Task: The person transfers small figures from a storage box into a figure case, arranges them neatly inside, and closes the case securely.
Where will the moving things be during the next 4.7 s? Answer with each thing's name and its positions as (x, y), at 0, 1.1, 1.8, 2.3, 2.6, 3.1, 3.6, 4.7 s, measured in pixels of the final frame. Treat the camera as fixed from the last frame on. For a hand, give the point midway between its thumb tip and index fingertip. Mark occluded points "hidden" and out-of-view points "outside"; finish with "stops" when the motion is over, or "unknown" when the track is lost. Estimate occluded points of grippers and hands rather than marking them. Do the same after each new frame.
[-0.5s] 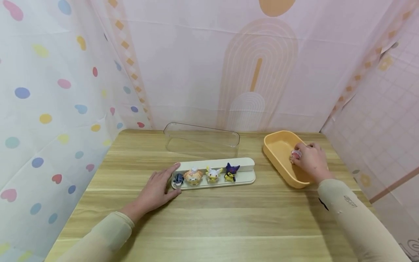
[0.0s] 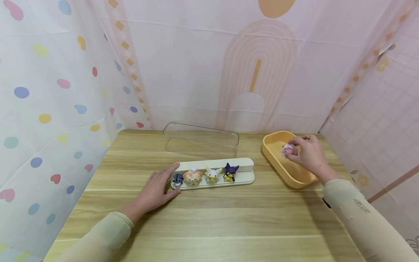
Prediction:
pink and white small figure: (289, 151) (265, 158) (255, 167) (249, 172) (247, 174) stops
right hand: (278, 150) (253, 157) (245, 166) (239, 171) (237, 172) stops

